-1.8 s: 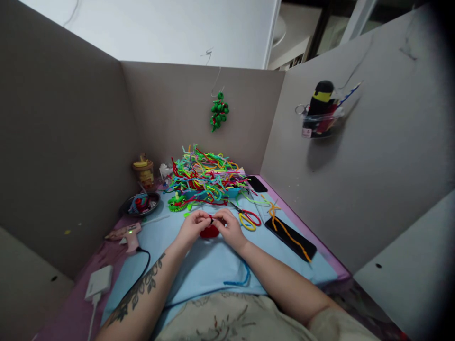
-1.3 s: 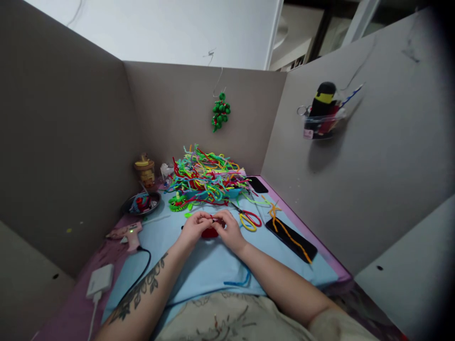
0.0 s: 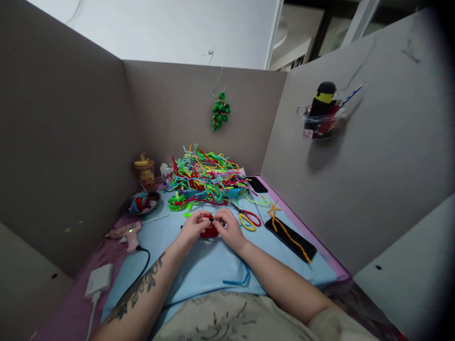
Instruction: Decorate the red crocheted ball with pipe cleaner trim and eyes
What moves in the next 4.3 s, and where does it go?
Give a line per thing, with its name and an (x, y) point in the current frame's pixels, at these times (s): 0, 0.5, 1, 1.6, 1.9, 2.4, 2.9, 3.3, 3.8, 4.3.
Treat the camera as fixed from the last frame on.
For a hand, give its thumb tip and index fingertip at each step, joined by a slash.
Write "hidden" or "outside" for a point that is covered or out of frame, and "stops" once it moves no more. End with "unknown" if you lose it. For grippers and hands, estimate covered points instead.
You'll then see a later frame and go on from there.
small black craft eye: (212, 220) (212, 220) (212, 220) (212, 221) (211, 223) (211, 224) (212, 224) (212, 220) (210, 225) (203, 239)
left hand: (213, 222)/(211, 216) (213, 222)/(212, 218) (214, 221)/(210, 219) (212, 221)/(206, 211) (211, 223)/(204, 211) (211, 224)/(202, 213) (212, 223)/(203, 212) (205, 213)/(199, 207) (184, 226)/(184, 225) (180, 234)/(189, 229)
right hand: (216, 222)/(213, 220) (215, 224)/(211, 219) (214, 224)/(211, 223) (212, 226)/(209, 219) (212, 227)/(209, 222) (211, 227)/(211, 225) (212, 226)/(210, 224) (214, 223)/(212, 220) (211, 227)/(209, 223) (204, 245)/(202, 239)

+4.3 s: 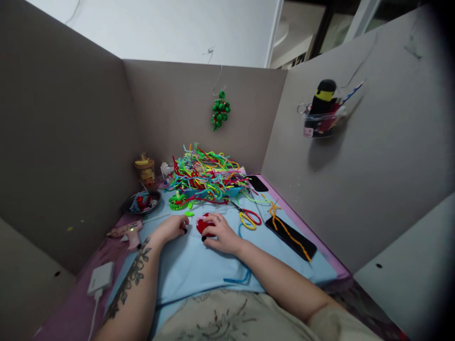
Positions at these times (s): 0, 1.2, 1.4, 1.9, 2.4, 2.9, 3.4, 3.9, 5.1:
blue pipe cleaner: (243, 280) (248, 259) (252, 208) (268, 193) (253, 214) (252, 218) (250, 218) (225, 211) (226, 215)
small black craft eye: (204, 238) (195, 244) (195, 244) (196, 242) (200, 244) (202, 247) (207, 240) (209, 219) (205, 212)
left hand: (181, 233)/(190, 228) (186, 227)/(189, 223) (187, 223)/(188, 222) (194, 246)/(197, 241) (196, 247)/(201, 240) (197, 250)/(202, 246) (206, 244)/(207, 240) (208, 221)/(210, 219) (204, 214)/(205, 212)
right hand: (204, 244)/(203, 238) (243, 236)/(237, 235) (237, 218)/(235, 218) (254, 197)/(257, 192) (257, 193)/(250, 194) (254, 195)/(249, 195) (244, 201)/(242, 198) (227, 214)/(224, 210) (214, 210)/(211, 209)

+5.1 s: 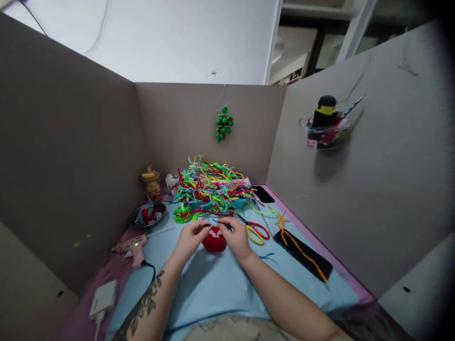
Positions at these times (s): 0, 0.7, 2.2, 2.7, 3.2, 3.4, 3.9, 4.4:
blue pipe cleaner: (233, 230) (227, 234) (225, 233) (225, 229) (226, 227) (227, 226) (222, 230) (220, 230)
left hand: (210, 228)/(211, 226) (212, 230)/(213, 225) (212, 232)/(213, 229) (210, 233)/(214, 229) (216, 236)/(219, 228) (217, 235)/(219, 226) (215, 229)/(213, 232) (217, 234)/(214, 235)

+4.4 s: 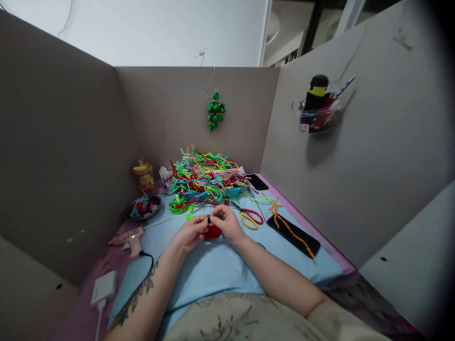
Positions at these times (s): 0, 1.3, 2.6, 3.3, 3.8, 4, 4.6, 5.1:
left hand: (212, 222)/(209, 224) (205, 220)/(205, 220) (208, 217)/(207, 218) (205, 224)/(209, 224) (202, 221)/(203, 224) (204, 221)/(205, 224) (204, 217)/(203, 219) (205, 214)/(204, 215)
right hand: (212, 218)/(214, 216) (212, 215)/(209, 214) (210, 215)/(210, 217) (211, 223)/(205, 225) (210, 220)/(206, 220) (212, 219)/(209, 221) (213, 216)/(206, 213) (206, 217)/(203, 217)

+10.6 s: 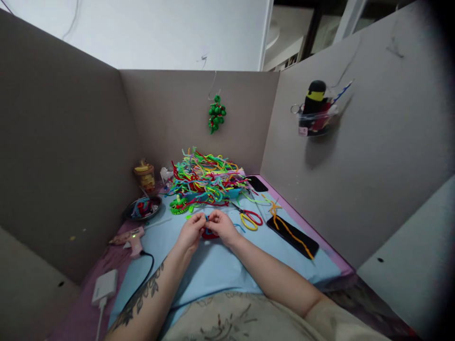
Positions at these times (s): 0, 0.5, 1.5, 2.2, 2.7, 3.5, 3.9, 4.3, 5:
blue pipe cleaner: (209, 228) (211, 220) (212, 227) (215, 228) (220, 231) (220, 233) stops
small black craft eye: (207, 218) (208, 219) (208, 219) (209, 219) (212, 219) (211, 221) (212, 223) (212, 225) (214, 227)
left hand: (210, 217)/(204, 221) (211, 218)/(208, 221) (210, 218)/(207, 221) (207, 219)/(207, 221) (212, 225)/(214, 216) (210, 224)/(213, 217) (211, 225)/(214, 223) (213, 229)/(215, 230) (212, 229)/(213, 234)
right hand: (204, 223)/(211, 221) (207, 225)/(212, 219) (209, 219)/(213, 218) (212, 218)/(214, 221) (214, 219)/(216, 222) (213, 221)/(215, 224) (213, 223)/(215, 225) (213, 230)/(215, 233) (215, 229)/(215, 230)

